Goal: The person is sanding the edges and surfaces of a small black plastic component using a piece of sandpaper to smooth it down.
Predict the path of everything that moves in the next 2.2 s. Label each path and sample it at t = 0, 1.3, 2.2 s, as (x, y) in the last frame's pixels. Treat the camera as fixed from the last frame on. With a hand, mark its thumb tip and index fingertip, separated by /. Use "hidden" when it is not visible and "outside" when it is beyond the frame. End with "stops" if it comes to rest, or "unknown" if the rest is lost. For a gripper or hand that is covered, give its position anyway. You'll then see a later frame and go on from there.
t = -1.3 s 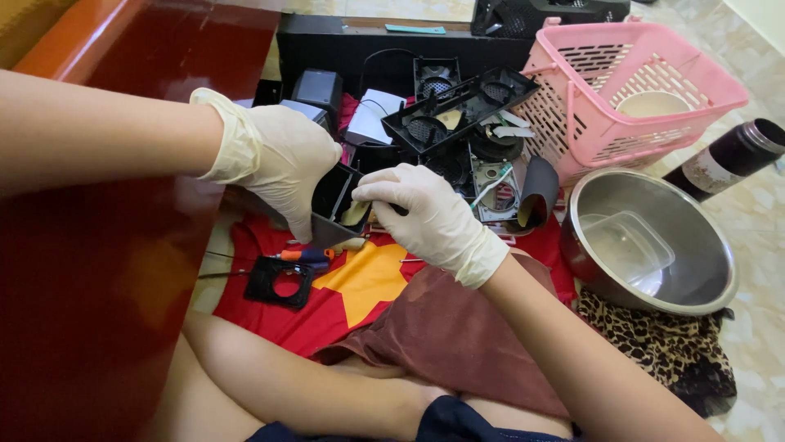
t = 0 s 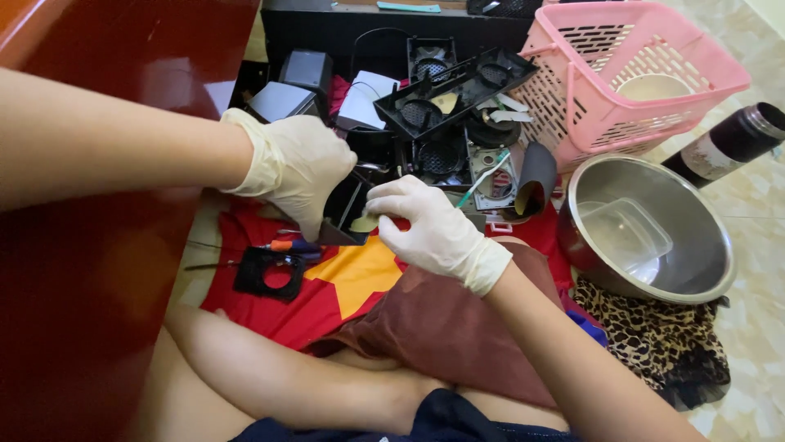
black plastic speaker casing: (341, 211) (408, 227) (386, 245)
small yellowish sandpaper piece: (364, 223) (464, 222) (435, 227)
left hand: (310, 239)/(322, 176) (378, 225)/(353, 173) (363, 222)/(353, 225)
right hand: (383, 221)/(366, 215) (446, 223)/(452, 226) (421, 231)/(433, 231)

